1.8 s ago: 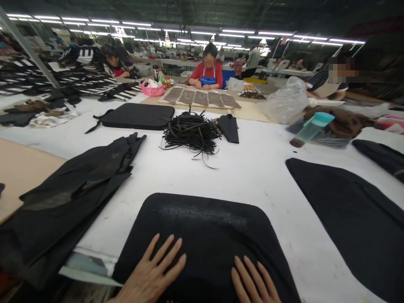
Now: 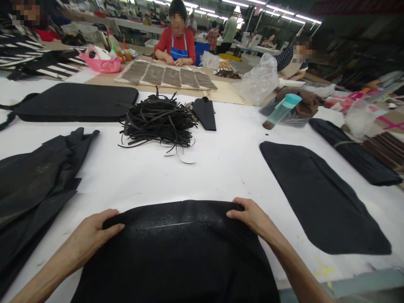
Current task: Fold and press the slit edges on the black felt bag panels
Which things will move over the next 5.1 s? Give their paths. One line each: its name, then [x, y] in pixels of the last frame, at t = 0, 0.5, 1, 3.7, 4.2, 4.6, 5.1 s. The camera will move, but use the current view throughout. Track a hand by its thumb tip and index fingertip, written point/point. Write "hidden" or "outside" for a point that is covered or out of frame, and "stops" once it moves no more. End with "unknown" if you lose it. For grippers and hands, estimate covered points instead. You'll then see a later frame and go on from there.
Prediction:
black felt bag panel with slit: [177, 257] [178, 251] [183, 255] [161, 245] [181, 243] [177, 243] [175, 246]
left hand: [126, 223]/[121, 214] [129, 214]/[127, 208] [136, 220]/[135, 211] [115, 230]/[131, 214] [129, 227]/[135, 211] [128, 219]/[133, 205] [111, 226]/[129, 212]
right hand: [229, 211]/[233, 211] [233, 197]/[232, 202] [243, 226]/[228, 206] unknown

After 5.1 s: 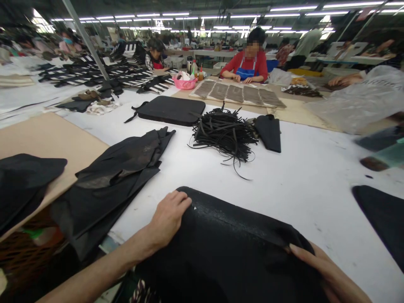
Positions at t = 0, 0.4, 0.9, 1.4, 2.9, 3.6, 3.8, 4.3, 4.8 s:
black felt bag panel with slit: [224, 254] [234, 263] [232, 260] [227, 239] [227, 260] stops
thin black strip: hidden hidden hidden hidden [250, 214] [238, 261] [233, 251] [227, 237] [236, 231]
thin black strip: hidden hidden hidden hidden [206, 213] [190, 238] [180, 227] [151, 196] [157, 207]
left hand: [180, 205]/[192, 201] [178, 216]/[194, 207] [177, 215]/[193, 208] [174, 199]/[181, 193] [195, 209]/[180, 222] [190, 244]/[182, 256] [185, 233]/[176, 244] [180, 219]/[177, 228] [193, 210]/[189, 216]
right hand: [290, 243]/[275, 229] [293, 246]/[280, 230] [298, 249]/[295, 251] [306, 243]/[299, 248] [280, 247]/[271, 247] [297, 281]/[286, 277] [289, 270]/[292, 286] [275, 254]/[287, 279] [287, 256]/[290, 268]

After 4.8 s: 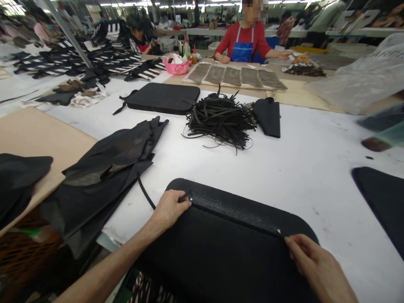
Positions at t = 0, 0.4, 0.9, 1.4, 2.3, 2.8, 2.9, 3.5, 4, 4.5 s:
thin black strip: [234, 221] [229, 217] [225, 218] [222, 217] [234, 219] [234, 218] [234, 218] [225, 213] [227, 214] [231, 218]
thin black strip: [150, 202] [151, 198] [153, 196] [153, 195] [151, 198] [151, 200] [151, 200] [156, 194] [169, 211] [152, 201]
left hand: [188, 202]/[184, 208] [189, 201]/[184, 206] [190, 200]/[184, 206] [191, 199]/[184, 204] [188, 200]/[184, 204] [188, 200]/[184, 204] [187, 200]/[183, 204] [189, 207]/[199, 198] [206, 236]/[228, 227] [187, 217]/[200, 206]
right hand: [285, 241]/[287, 252] [284, 235]/[287, 249] [287, 236]/[292, 251] [288, 236]/[294, 251] [283, 235]/[288, 251] [282, 236]/[287, 249] [283, 236]/[288, 250] [278, 245]/[266, 227] [246, 237]/[232, 218] [259, 250]/[251, 240]

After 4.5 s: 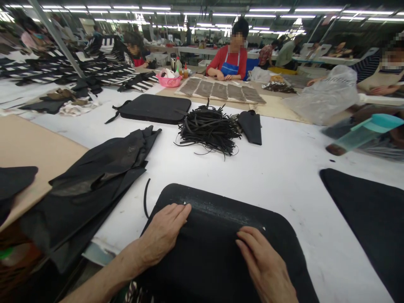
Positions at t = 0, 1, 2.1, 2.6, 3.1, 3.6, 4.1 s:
thin black strip: [146, 206] [223, 211] [225, 208] [230, 207] [241, 209] [237, 210] [229, 208]
left hand: [179, 220]/[191, 208] [185, 198]/[184, 201] [184, 197]/[182, 199] [185, 205]/[191, 205] [182, 213]/[204, 205] [183, 213]/[205, 205] [184, 216]/[203, 204]
right hand: [243, 244]/[237, 237] [266, 222]/[268, 234] [266, 222]/[271, 233] [268, 222]/[274, 235] [272, 223]/[273, 234] [271, 226]/[274, 231] [272, 240]/[258, 222]

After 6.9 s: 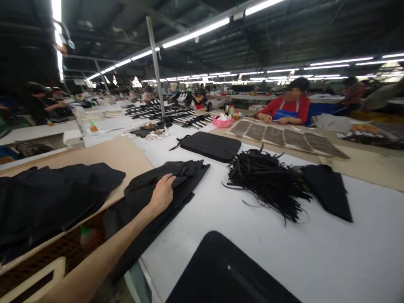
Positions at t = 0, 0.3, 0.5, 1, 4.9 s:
black felt bag panel with slit: [224, 278] [224, 278] [224, 278] outside outside
left hand: [170, 188]/[176, 180] outside outside outside [242, 262]/[240, 267]

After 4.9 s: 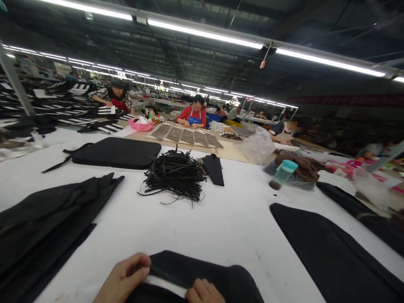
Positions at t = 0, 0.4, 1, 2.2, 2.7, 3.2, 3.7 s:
black felt bag panel with slit: [189, 284] [179, 298] outside outside outside outside outside
left hand: [151, 270]/[151, 275] [162, 273]/[171, 266] [171, 300]/outside outside outside outside outside

